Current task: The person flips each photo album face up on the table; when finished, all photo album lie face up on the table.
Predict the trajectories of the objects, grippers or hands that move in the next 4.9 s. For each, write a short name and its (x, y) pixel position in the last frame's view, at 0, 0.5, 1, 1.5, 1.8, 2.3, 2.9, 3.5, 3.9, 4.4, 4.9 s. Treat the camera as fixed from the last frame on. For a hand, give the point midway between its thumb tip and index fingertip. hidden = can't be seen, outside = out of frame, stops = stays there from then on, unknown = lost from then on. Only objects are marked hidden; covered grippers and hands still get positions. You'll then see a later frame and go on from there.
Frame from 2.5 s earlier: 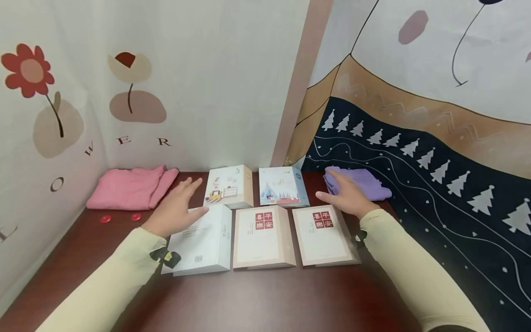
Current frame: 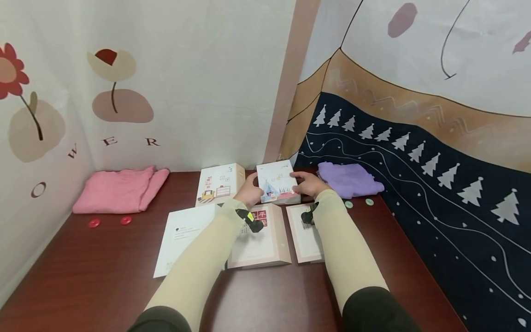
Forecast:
left hand: (252, 183) (255, 182) (257, 182) (256, 178) (255, 175) (255, 162) (264, 173) (259, 181) (255, 180) (251, 179) (217, 173)
right hand: (284, 182) (285, 182) (284, 182) (282, 178) (273, 176) (267, 163) (277, 163) (295, 177) (287, 180) (281, 177) (255, 174)

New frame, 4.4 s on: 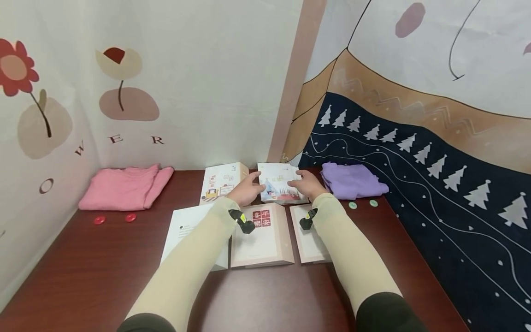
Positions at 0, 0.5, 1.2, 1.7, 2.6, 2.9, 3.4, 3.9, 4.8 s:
left hand: (255, 178) (222, 172) (196, 183) (197, 186) (192, 187) (192, 186) (192, 173) (208, 165) (197, 181)
right hand: (285, 177) (259, 174) (231, 184) (226, 186) (226, 190) (227, 190) (224, 179) (227, 165) (231, 179)

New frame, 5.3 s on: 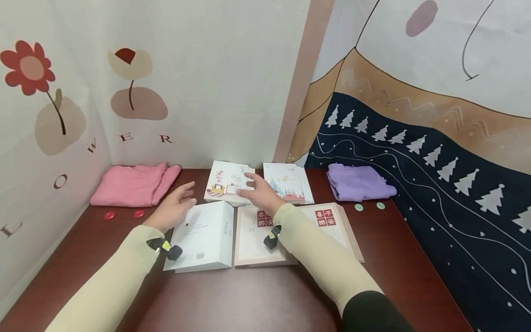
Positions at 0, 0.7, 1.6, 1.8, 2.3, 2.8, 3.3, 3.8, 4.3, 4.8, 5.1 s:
white photo album with black text: (202, 236) (202, 236) (196, 230) (193, 227) (197, 229) (201, 228) (203, 232) (198, 236) stops
left hand: (186, 191) (169, 223) (166, 218) (165, 211) (178, 209) (190, 221) (186, 223) (172, 220) (173, 215) (216, 222) (232, 229)
right hand: (233, 182) (210, 227) (205, 228) (203, 230) (204, 213) (201, 218) (207, 229) (207, 234) (216, 224) (258, 221) (272, 222)

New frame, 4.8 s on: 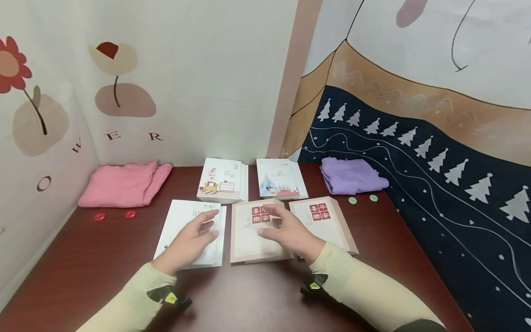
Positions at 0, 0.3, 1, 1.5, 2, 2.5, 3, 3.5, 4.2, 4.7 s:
beige photo album with red characters: (261, 231) (260, 231) (261, 231) (260, 231) (259, 228) (268, 222) (270, 231) (264, 232) (260, 234) (260, 234)
left hand: (209, 221) (226, 227) (229, 227) (227, 227) (230, 219) (241, 213) (249, 226) (232, 222) (241, 214) (281, 225)
right hand: (253, 218) (267, 219) (266, 225) (267, 223) (263, 222) (269, 208) (280, 215) (275, 216) (294, 210) (328, 215)

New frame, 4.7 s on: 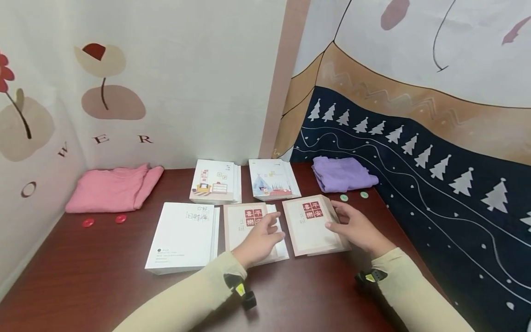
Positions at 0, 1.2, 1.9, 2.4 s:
beige photo album with red characters: (315, 225) (314, 225) (317, 214) (317, 224)
left hand: (275, 224) (289, 225) (301, 208) (299, 219)
right hand: (321, 213) (321, 227) (320, 207) (334, 216)

